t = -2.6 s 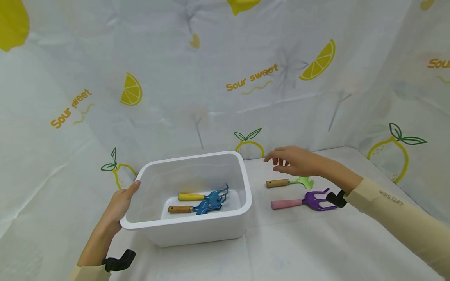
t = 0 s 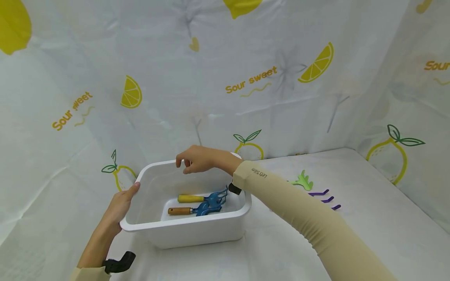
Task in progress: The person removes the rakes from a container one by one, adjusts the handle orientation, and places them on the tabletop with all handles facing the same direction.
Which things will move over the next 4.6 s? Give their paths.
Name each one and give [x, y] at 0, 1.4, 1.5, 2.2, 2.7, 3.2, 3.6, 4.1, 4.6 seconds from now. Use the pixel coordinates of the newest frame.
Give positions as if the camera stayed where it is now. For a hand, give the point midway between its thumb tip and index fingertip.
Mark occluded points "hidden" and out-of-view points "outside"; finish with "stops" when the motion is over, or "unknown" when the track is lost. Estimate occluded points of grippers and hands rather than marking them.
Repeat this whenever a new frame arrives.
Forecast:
blue rake with yellow handle: [204, 199] [204, 199] [204, 199] [204, 201] [201, 203] [196, 194] [193, 189] [194, 180] [195, 169]
right hand: [185, 172] [188, 193] [189, 194] [194, 201] [193, 204] [186, 196] [181, 191] [181, 180] [180, 167]

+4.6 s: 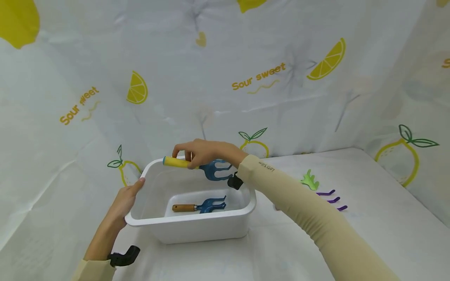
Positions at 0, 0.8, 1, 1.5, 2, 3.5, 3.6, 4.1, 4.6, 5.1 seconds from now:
blue rake with yellow handle: [200, 166] [224, 157] [236, 158] [270, 164] [295, 177] [325, 228] [325, 231] [322, 235] stops
right hand: [185, 164] [207, 155] [219, 154] [251, 160] [274, 175] [306, 229] [306, 232] [305, 238] stops

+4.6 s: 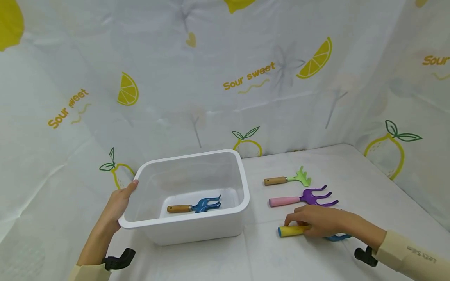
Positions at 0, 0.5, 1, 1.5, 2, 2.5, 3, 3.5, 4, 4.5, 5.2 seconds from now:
right hand: [300, 234] [298, 233] [294, 225] [285, 205] [273, 190] [261, 181] [239, 172] [216, 166] [191, 167] [176, 174] [178, 190]

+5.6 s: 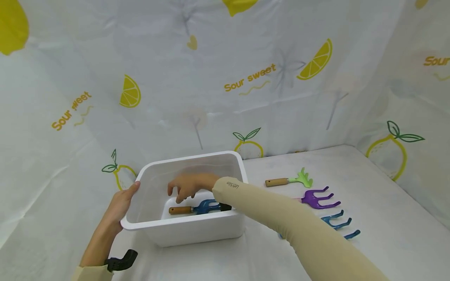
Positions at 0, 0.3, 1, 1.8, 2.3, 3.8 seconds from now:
blue rake with wooden handle: [195, 209] [195, 209] [195, 210] [196, 211] [198, 210] [193, 197]
right hand: [178, 201] [182, 204] [188, 212] [192, 215] [196, 215] [188, 203]

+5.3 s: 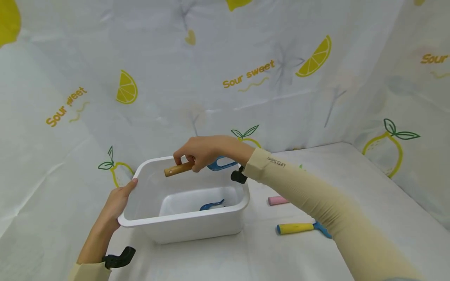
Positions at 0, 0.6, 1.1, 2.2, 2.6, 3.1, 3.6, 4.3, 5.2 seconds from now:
blue rake with wooden handle: [201, 163] [248, 147] [279, 146] [330, 150] [338, 158] [340, 168] stops
right hand: [191, 169] [238, 153] [270, 150] [320, 156] [331, 162] [333, 172] [332, 175] [332, 174] [319, 155]

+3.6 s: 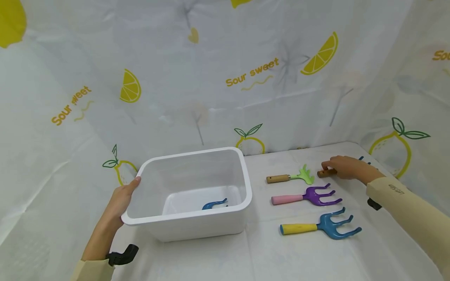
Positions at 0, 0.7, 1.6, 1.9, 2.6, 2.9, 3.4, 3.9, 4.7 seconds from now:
right hand: [337, 175] [337, 174] [324, 154] [312, 147] [286, 139] [274, 137] [258, 138] [242, 139] [200, 148]

